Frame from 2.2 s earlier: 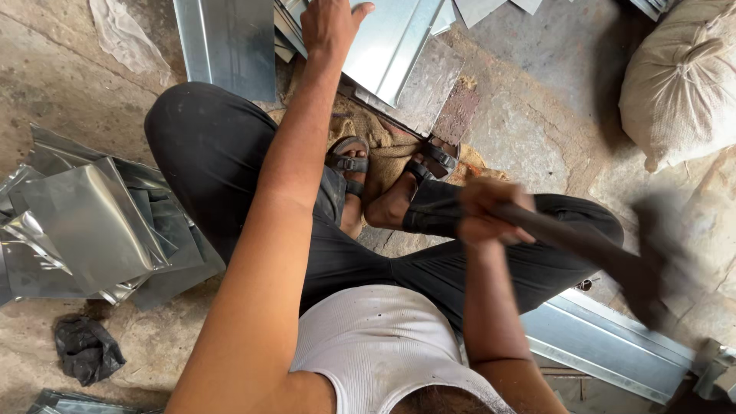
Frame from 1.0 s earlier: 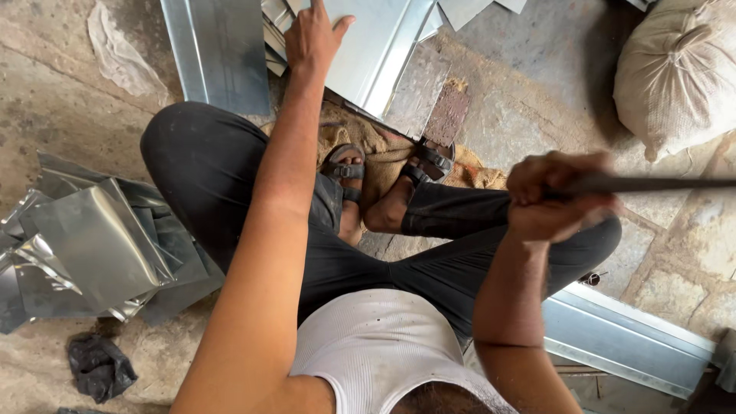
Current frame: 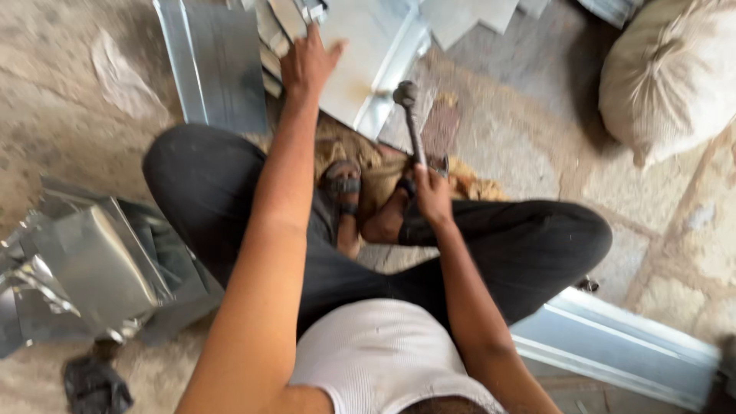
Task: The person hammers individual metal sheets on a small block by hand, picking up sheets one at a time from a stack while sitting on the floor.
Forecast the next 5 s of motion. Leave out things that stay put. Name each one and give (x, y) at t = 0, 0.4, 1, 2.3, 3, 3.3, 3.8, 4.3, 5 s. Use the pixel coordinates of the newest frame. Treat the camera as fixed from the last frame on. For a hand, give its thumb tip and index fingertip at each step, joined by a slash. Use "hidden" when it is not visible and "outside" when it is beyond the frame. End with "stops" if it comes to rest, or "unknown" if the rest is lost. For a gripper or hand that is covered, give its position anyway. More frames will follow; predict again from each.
hammer: (413, 129) (679, 220) (674, 182) (682, 143) (680, 152) (452, 117) (690, 201) (651, 96) (603, 82)
ridged metal sheet: (368, 58) (369, 65) (372, 70) (367, 69) (368, 76) (367, 75) (370, 82) stops
left hand: (346, 44)/(313, 20) (348, 49)/(315, 29) (349, 52)/(318, 34) (348, 58)/(319, 43) (348, 63)/(320, 45) (347, 62)/(318, 42) (344, 67)/(317, 51) (347, 67)/(317, 63) (347, 73)/(315, 68)
right hand: (432, 168)/(429, 179) (596, 209)/(552, 170) (603, 199)/(561, 165) (602, 177)/(561, 162) (590, 188)/(548, 168) (456, 154)/(440, 161) (583, 183)/(550, 159) (583, 151)/(552, 148) (548, 143)/(519, 151)

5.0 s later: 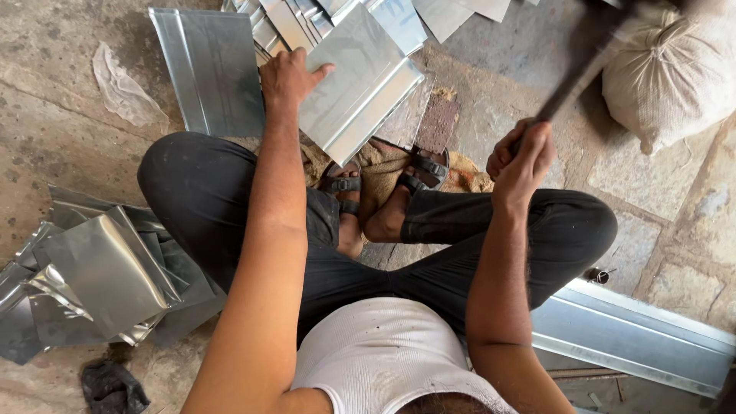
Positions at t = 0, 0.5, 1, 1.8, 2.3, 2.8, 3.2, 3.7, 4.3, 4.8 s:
hammer: (587, 69) (503, 76) (433, 108) (536, 76) (440, 115) (490, 122) (587, 120) (440, 114) (427, 110) (470, 120)
left hand: (331, 71)/(299, 68) (331, 80)/(297, 73) (336, 92)/(292, 56) (339, 84)/(298, 67) (342, 89)/(302, 58) (340, 108)/(326, 41) (346, 102)/(328, 41) (348, 100)/(327, 38) (347, 98)/(324, 35) (347, 110)/(324, 44)
right hand: (535, 134)/(506, 143) (493, 140)/(475, 160) (448, 144)/(438, 163) (520, 158)/(496, 161) (444, 159)/(437, 176) (455, 169)/(447, 176) (542, 172)/(514, 170) (449, 164)/(440, 181) (437, 155)/(427, 171) (451, 166)/(444, 176)

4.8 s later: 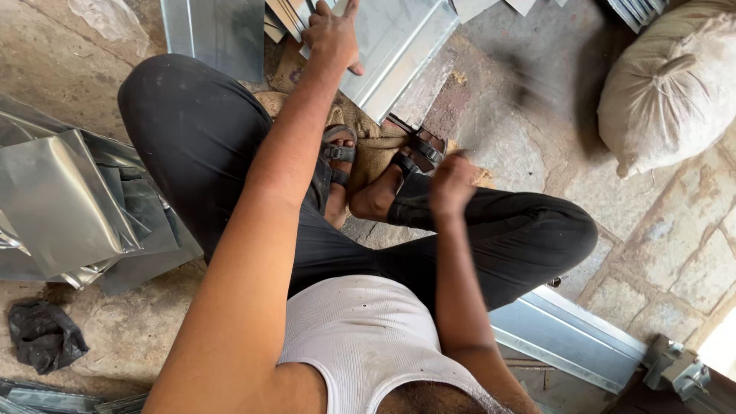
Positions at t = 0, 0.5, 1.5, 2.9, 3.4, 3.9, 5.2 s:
hammer: (497, 115) (660, 189) (474, 106) (570, 122) (457, 107) (417, 131) (441, 131)
ridged metal sheet: (389, 44) (391, 45) (386, 36) (388, 36) (389, 28) (388, 25) (387, 19)
left hand: (360, 74)/outside (364, 68)/outside (367, 63)/outside (369, 45)/outside (369, 41)/outside stops
right hand: (467, 158)/(455, 166) (547, 193)/(523, 178) (468, 168)/(454, 184) (533, 178)/(501, 183) (452, 157)/(442, 177) (420, 171)/(413, 188) (435, 182)/(427, 187)

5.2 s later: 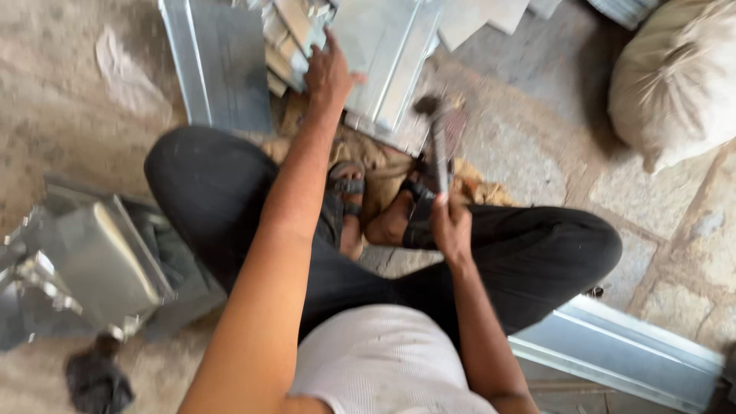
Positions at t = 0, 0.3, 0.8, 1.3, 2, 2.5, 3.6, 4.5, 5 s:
hammer: (439, 147) (422, 140) (439, 144) (439, 175) (446, 155) (471, 134) (470, 174) (483, 137) (453, 133)
ridged metal sheet: (377, 55) (376, 54) (368, 44) (409, 116) (386, 80) (377, 72) (384, 84) (384, 87) (379, 81)
left hand: (365, 76)/(323, 22) (362, 79)/(316, 29) (329, 44)/(319, 45) (366, 116)/(370, 115) (380, 141)/(416, 93) (383, 90)/(380, 62) (389, 79)/(392, 52) (386, 81)/(387, 54) (372, 84)/(384, 56)
right hand: (441, 196)/(435, 203) (424, 181)/(423, 189) (432, 174)/(423, 191) (449, 176)/(421, 185) (439, 178)/(426, 187) (451, 182)/(441, 189) (435, 191)/(435, 195) (475, 194)/(461, 205) (454, 176)/(444, 185)

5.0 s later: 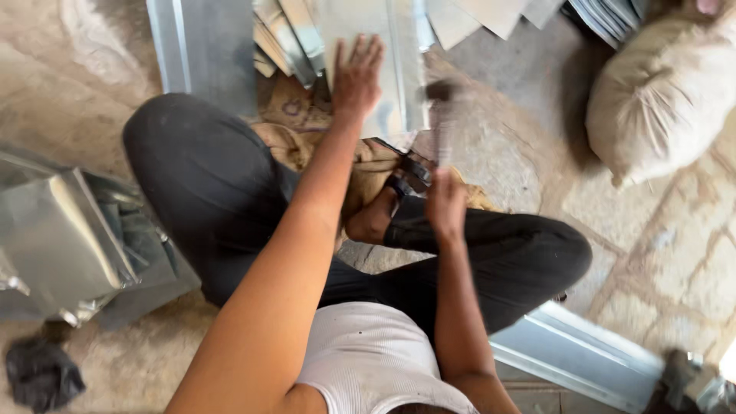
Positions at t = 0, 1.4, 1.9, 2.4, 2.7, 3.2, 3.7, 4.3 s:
hammer: (444, 129) (564, 151) (498, 147) (445, 150) (458, 155) (466, 159) (421, 149) (484, 139)
ridged metal sheet: (373, 67) (375, 63) (377, 69) (374, 63) (368, 64) (363, 50) (357, 54) (370, 82)
left hand: (365, 69)/(380, 42) (369, 69)/(381, 44) (372, 78)/(380, 51) (374, 67)/(382, 42) (349, 95)/(319, 86) (328, 50)/(309, 22) (322, 55)/(302, 31) (325, 72)/(316, 46)
right hand: (441, 171)/(429, 179) (513, 195)/(488, 190) (469, 196)/(451, 202) (440, 185)/(430, 199) (443, 183)/(433, 196) (458, 196)/(442, 204) (425, 187)/(419, 195) (471, 188)/(458, 198)

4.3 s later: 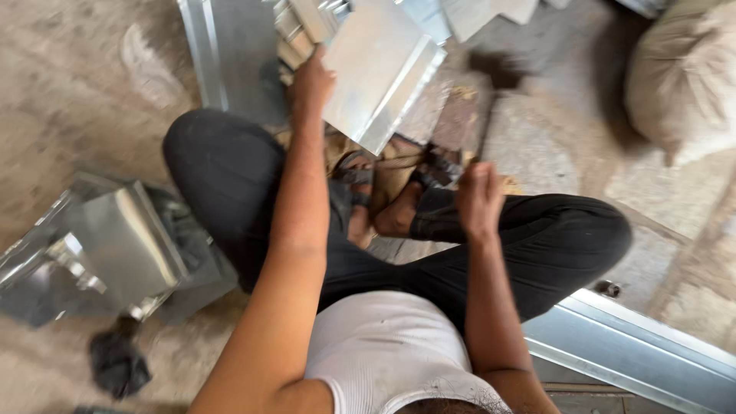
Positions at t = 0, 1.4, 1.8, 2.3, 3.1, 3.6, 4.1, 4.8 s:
hammer: (489, 115) (610, 121) (439, 96) (514, 121) (437, 96) (481, 85) (570, 90) (451, 99)
ridged metal sheet: (377, 76) (376, 98) (368, 98) (377, 99) (373, 103) (378, 104) (380, 104) (375, 102)
left hand: (333, 72)/(323, 48) (396, 121)/(373, 52) (397, 119)/(369, 47) (397, 121)/(370, 51) stops
right hand: (480, 166)/(469, 178) (553, 156)/(516, 146) (448, 131)/(441, 142) (484, 147)/(470, 123) (454, 122)/(447, 137) (453, 117)/(447, 129) (504, 121)/(478, 122) (457, 138)/(462, 142)

